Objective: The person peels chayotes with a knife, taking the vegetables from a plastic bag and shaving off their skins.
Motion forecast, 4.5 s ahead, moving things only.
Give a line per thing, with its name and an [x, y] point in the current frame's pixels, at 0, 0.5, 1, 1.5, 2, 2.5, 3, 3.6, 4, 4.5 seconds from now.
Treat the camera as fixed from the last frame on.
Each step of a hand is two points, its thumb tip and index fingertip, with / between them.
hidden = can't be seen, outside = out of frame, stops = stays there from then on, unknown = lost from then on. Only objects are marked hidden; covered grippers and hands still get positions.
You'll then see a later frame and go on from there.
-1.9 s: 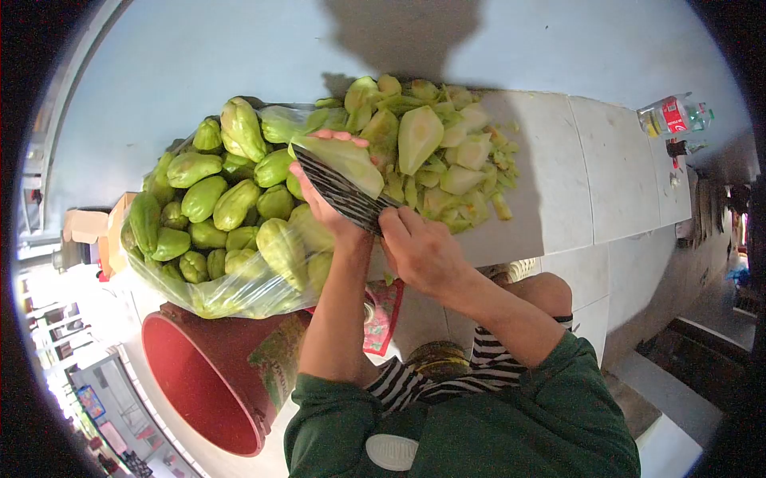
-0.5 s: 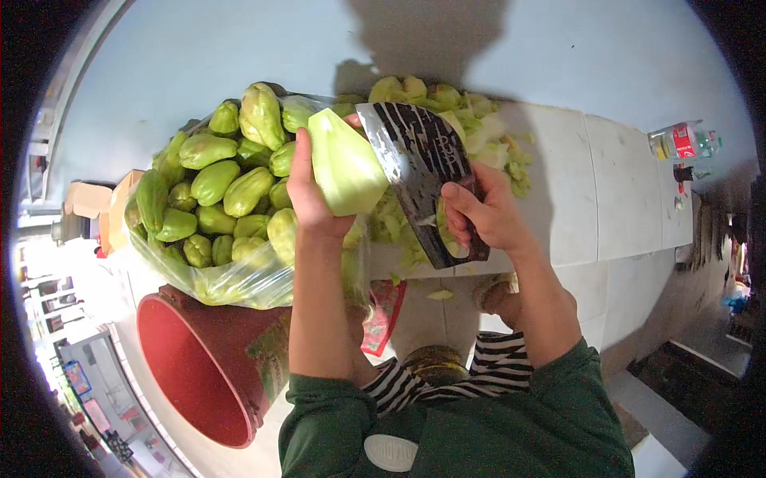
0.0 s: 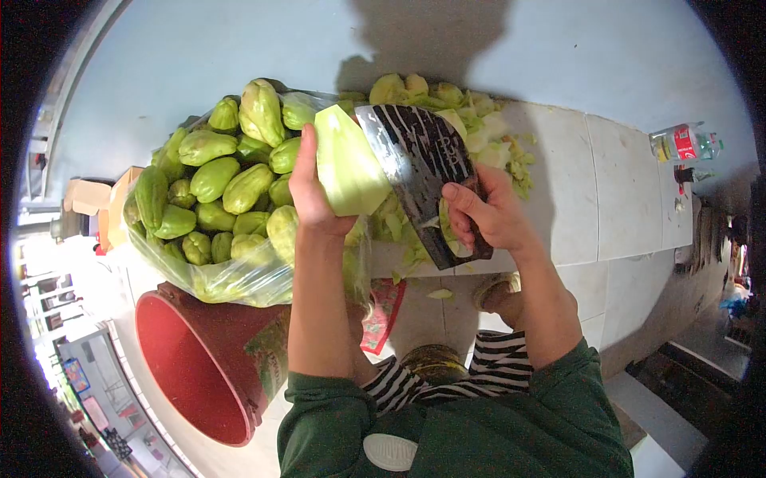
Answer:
peeled chayote piece: [349, 164] [359, 165] [363, 174] [359, 162] stops
left hand: [298, 130]/[349, 116] [316, 129]/[362, 118] [327, 128]/[373, 118] [306, 127]/[366, 117] [309, 126]/[367, 115] [311, 124]/[364, 112] [308, 124]/[362, 114] [303, 128]/[369, 117] [302, 125]/[369, 117] [306, 131]/[371, 118]
right hand: [445, 190]/[451, 196] [442, 187]/[450, 193] [436, 187]/[444, 197] [449, 179]/[457, 188] [453, 179]/[460, 189] [455, 181]/[462, 192] [456, 183]/[461, 193] [453, 179]/[463, 188] [456, 183]/[463, 185] [455, 179]/[465, 192]

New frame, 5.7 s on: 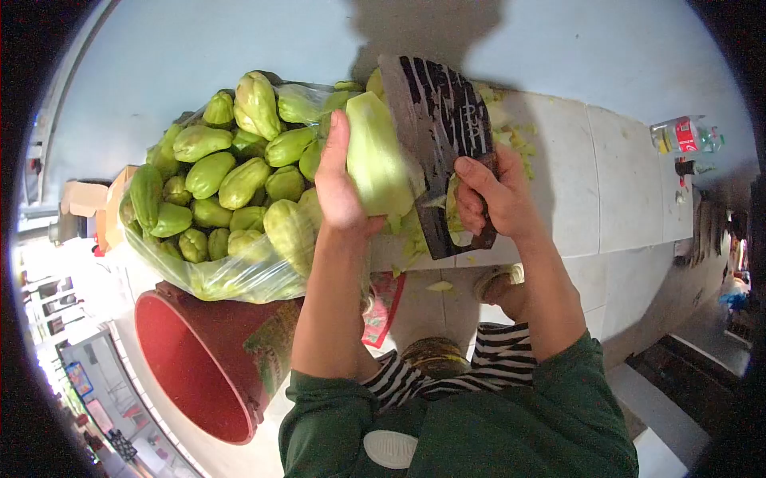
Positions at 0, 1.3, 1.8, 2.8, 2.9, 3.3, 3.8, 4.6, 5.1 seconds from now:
black striped cleaver: [442, 141] [460, 133] [455, 128] [473, 132] [470, 168] [417, 262] [503, 232] [629, 168] [605, 142]
peeled chayote piece: [378, 157] [367, 149] [385, 142] [356, 167] [358, 171] [388, 202] [286, 274] hidden hidden
peeled chayote half with seed: hidden hidden hidden [443, 136] [443, 136] [443, 136] [443, 136] [443, 136] [462, 127]
left hand: [324, 118]/[375, 114] [309, 119]/[372, 101] [436, 158]/[395, 113] [338, 148]/[374, 119] [362, 168]/[379, 144] [389, 227]/[388, 195] [254, 249]/[278, 221] [190, 338]/[187, 330] [466, 147]/[464, 101]
right hand: [460, 161]/[465, 176] [473, 151]/[480, 164] [474, 150]/[471, 161] [485, 166]/[491, 170] [477, 191]/[493, 180] [465, 281]/[475, 268] [524, 274]/[547, 263] [621, 184]/[618, 196] [601, 172]/[604, 187]

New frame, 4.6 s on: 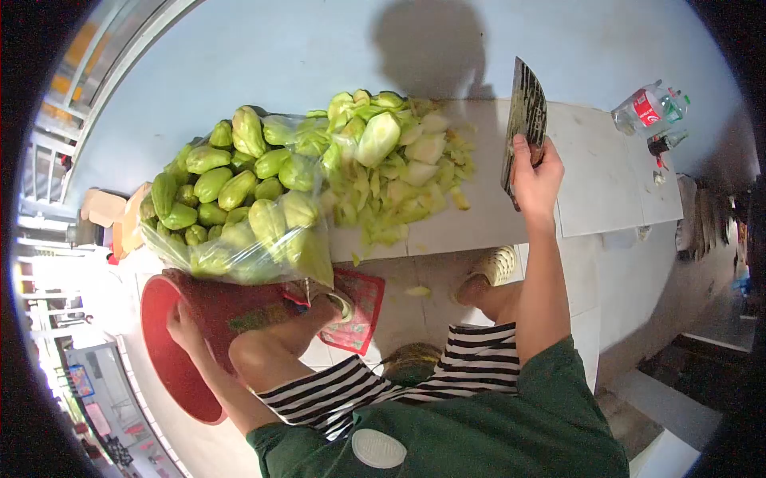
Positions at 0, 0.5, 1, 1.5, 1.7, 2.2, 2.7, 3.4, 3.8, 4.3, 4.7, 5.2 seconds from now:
black striped cleaver: [525, 122] [490, 105] [479, 101] [465, 103] [441, 105] [373, 149] [349, 153] [355, 149] [354, 139] [351, 136] stops
peeled chayote half with seed: [378, 139] [391, 131] [391, 143] [370, 124] [343, 131] [313, 129] [290, 144] [292, 139] [310, 146] [312, 144] [317, 145] [323, 144]
left hand: [182, 303]/[182, 300] [396, 145]/[391, 110] [394, 164]/[397, 123] [377, 128]/[362, 103] [316, 123]/[347, 119] [286, 120]/[316, 105] [262, 128]/[296, 114] [263, 123]/[297, 109] [278, 129]/[308, 120] [282, 124]/[310, 122] [292, 121]/[320, 122] [299, 119]/[328, 119]
right hand: [519, 138]/[524, 152] [491, 131]/[503, 145] [483, 129]/[494, 134] [470, 130]/[484, 138] [449, 130]/[465, 136] [390, 151]/[394, 170] [362, 153]/[376, 171] [366, 148]/[382, 167] [364, 144]/[379, 165] [359, 141]/[370, 165] stops

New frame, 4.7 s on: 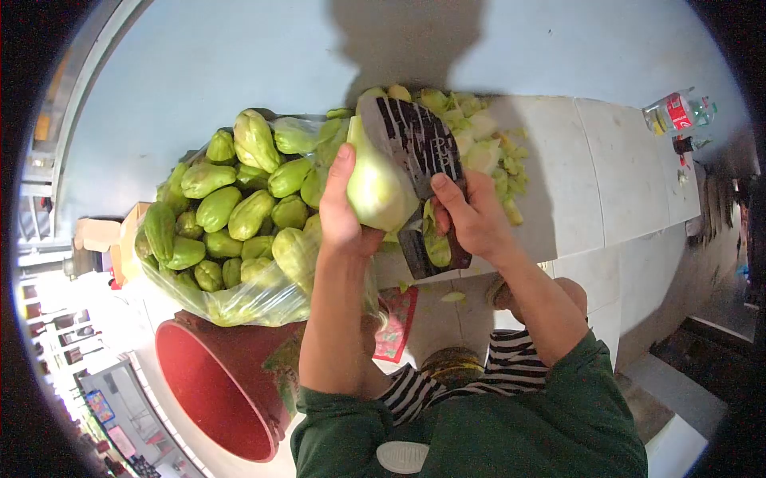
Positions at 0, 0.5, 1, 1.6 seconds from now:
black striped cleaver: [416, 159] [423, 161] [423, 163] [447, 133]
peeled chayote half with seed: [378, 179] [385, 176] [385, 174] [321, 159]
left hand: [340, 146]/[377, 143] [349, 142]/[386, 138] [348, 148]/[382, 139] [274, 156]/[318, 127]
right hand: [434, 176]/[440, 208] [436, 173]/[446, 207] [437, 174]/[441, 203] [458, 165]/[464, 167]

